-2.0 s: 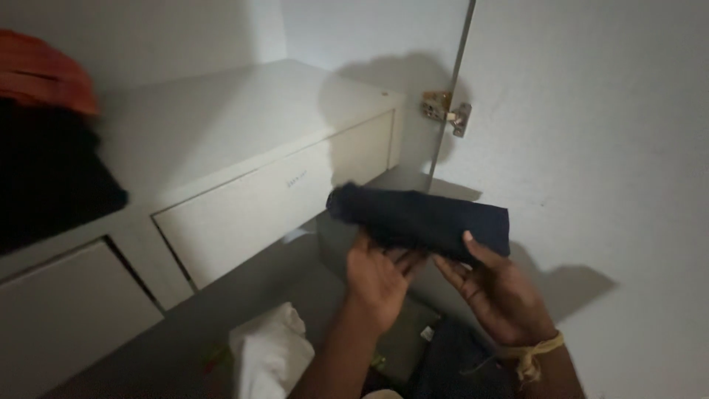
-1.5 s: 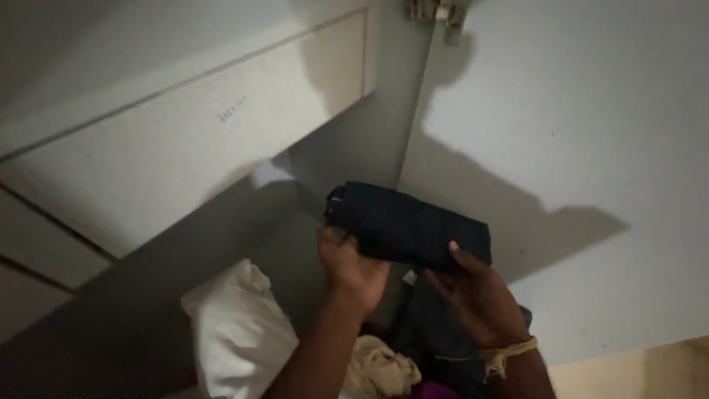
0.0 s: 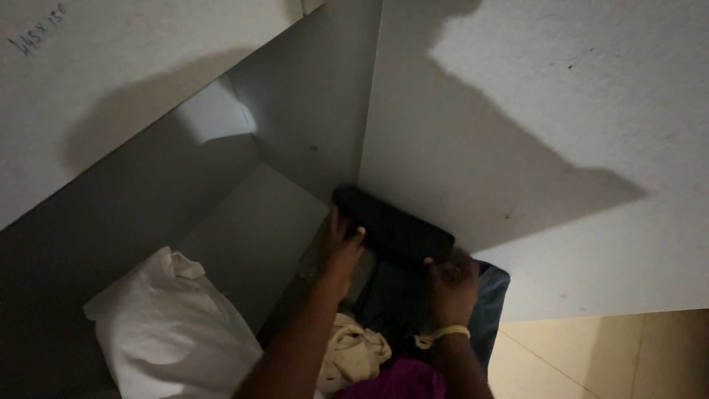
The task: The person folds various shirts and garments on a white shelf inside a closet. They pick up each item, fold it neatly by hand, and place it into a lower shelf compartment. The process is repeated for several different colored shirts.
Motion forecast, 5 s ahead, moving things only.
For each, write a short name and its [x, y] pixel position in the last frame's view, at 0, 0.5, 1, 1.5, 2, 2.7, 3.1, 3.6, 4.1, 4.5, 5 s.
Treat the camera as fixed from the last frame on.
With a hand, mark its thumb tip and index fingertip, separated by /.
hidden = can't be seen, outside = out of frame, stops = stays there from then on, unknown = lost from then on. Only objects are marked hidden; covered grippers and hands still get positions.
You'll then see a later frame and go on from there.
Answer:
folded navy garment: [392, 225] [368, 221] stops
left hand: [364, 228]/[337, 213] [375, 263]/[375, 223] [366, 254]/[359, 210] [338, 230]/[349, 177] [185, 109]/[183, 32] unknown
right hand: [428, 261]/[448, 253] [383, 265]/[408, 228] [402, 264]/[442, 234] [387, 245]/[447, 209] [344, 199]/[425, 122] unknown

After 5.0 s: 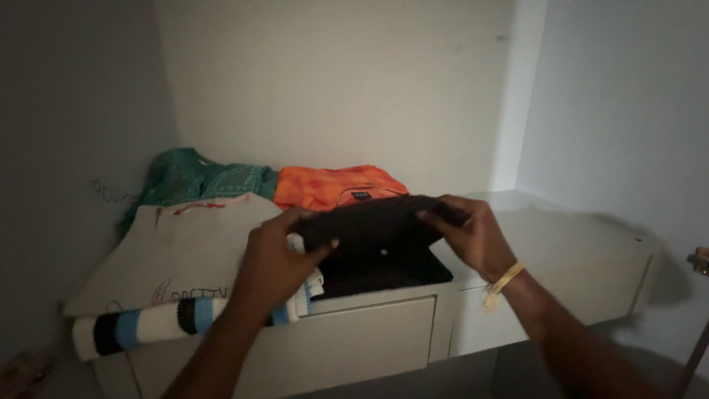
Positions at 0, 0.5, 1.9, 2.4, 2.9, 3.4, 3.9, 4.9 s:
black garment with teal logo: [377, 224] [481, 209] [518, 239] [517, 236] [516, 240] [529, 243] [529, 227] [519, 243]
left hand: [334, 245]/[321, 220] [437, 189]/[417, 184] [514, 261]/[490, 227] [513, 255]/[485, 228] [503, 261]/[488, 230] [507, 238]/[486, 229] [494, 237]/[485, 202] [484, 234]/[463, 212]
right hand: [425, 216]/[424, 210] [527, 185]/[525, 200] [557, 263]/[573, 216] [551, 257]/[574, 250] [538, 260]/[560, 247] [553, 269]/[570, 240] [567, 240]/[574, 226] [551, 222]/[561, 221]

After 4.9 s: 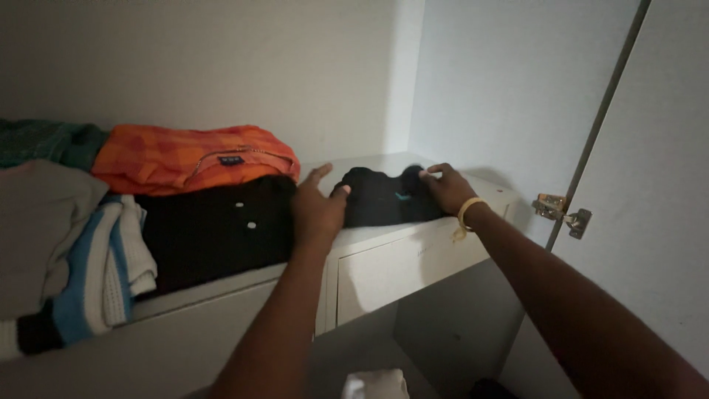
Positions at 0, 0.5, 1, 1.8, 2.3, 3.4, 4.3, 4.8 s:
black garment with teal logo: [390, 197] [382, 187] [392, 198] [423, 210] [512, 328] outside outside outside
left hand: [349, 190]/[327, 165] [379, 193]/[370, 196] [368, 181]/[325, 175] [369, 199]/[375, 170] [434, 287]/[462, 266] outside outside outside
right hand: [420, 172]/[431, 171] [402, 195]/[393, 182] [408, 177]/[441, 191] [450, 185]/[448, 196] [556, 314]/[537, 305] outside outside outside

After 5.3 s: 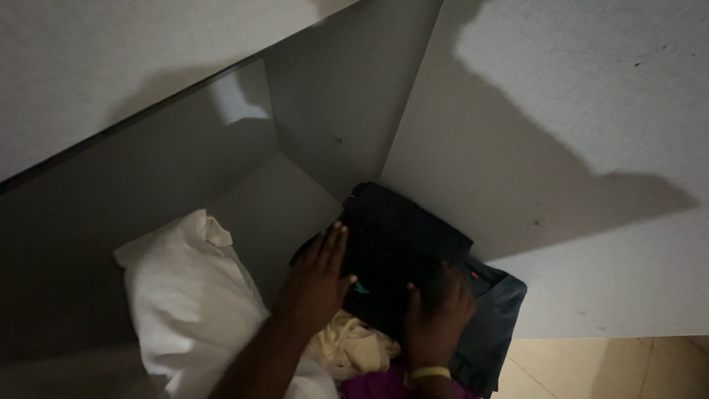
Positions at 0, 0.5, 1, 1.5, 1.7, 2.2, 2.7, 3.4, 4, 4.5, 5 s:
left hand: [357, 275]/[344, 229] [362, 301]/[366, 259] [358, 298]/[366, 256] [355, 298]/[367, 256] [359, 300]/[365, 250] [353, 296]/[355, 241] [356, 283]/[361, 225] [304, 178]/[341, 124] outside unknown
right hand: [418, 288]/[446, 265] [361, 298]/[373, 267] [376, 301]/[409, 265] [376, 301]/[410, 260] [377, 306]/[428, 262] [383, 298]/[437, 265] [422, 277]/[486, 272] [380, 185]/[462, 166] outside unknown

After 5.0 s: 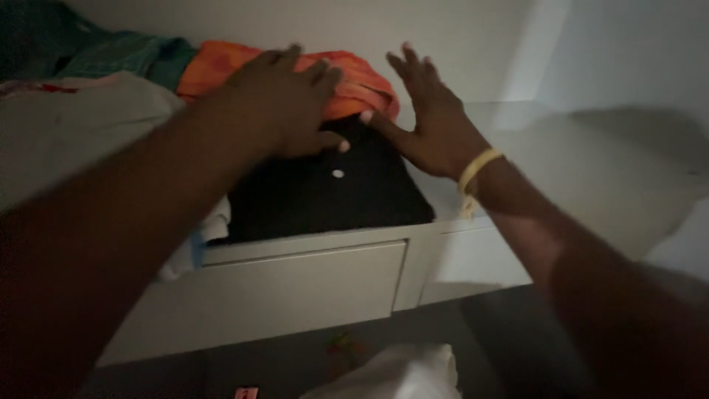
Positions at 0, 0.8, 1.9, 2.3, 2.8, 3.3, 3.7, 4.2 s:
orange plaid shirt: [297, 83] [297, 83] [293, 83] [297, 84] [286, 72] [286, 69] [293, 74] [295, 78]
left hand: [339, 141]/[334, 67] [302, 119]/[294, 82] [300, 112]/[294, 68] [305, 117]/[301, 66] [297, 109]/[291, 57] [291, 94]/[286, 86] [295, 118]/[295, 64] [288, 124]/[289, 65]
right hand: [369, 122]/[393, 55] [345, 126]/[349, 86] [357, 119]/[362, 83] [361, 126]/[366, 83] [360, 104]/[364, 78] [364, 97]/[362, 78] [356, 112]/[363, 69] [365, 114]/[368, 72]

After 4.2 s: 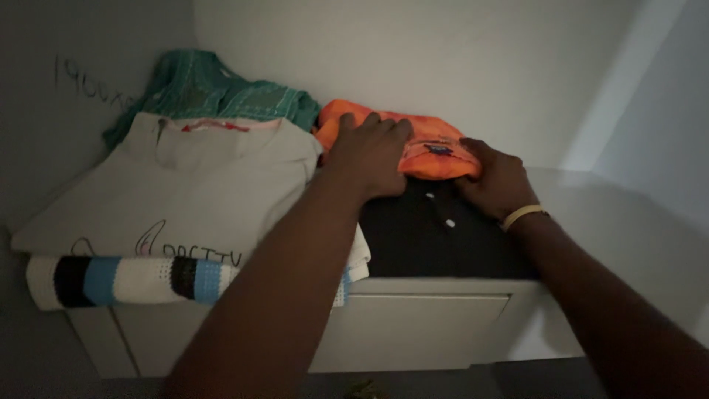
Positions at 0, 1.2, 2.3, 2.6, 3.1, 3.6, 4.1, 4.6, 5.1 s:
left hand: [393, 178]/[402, 130] [394, 184]/[399, 136] [394, 177]/[396, 132] [396, 175]/[398, 132] [399, 162]/[399, 149] [400, 160]/[399, 146] [404, 157]/[403, 142] stops
right hand: [457, 175]/[464, 140] [463, 179]/[463, 145] [467, 176]/[463, 148] [467, 173]/[464, 147] [462, 165]/[501, 137] [465, 166]/[502, 136] [465, 165]/[499, 136] stops

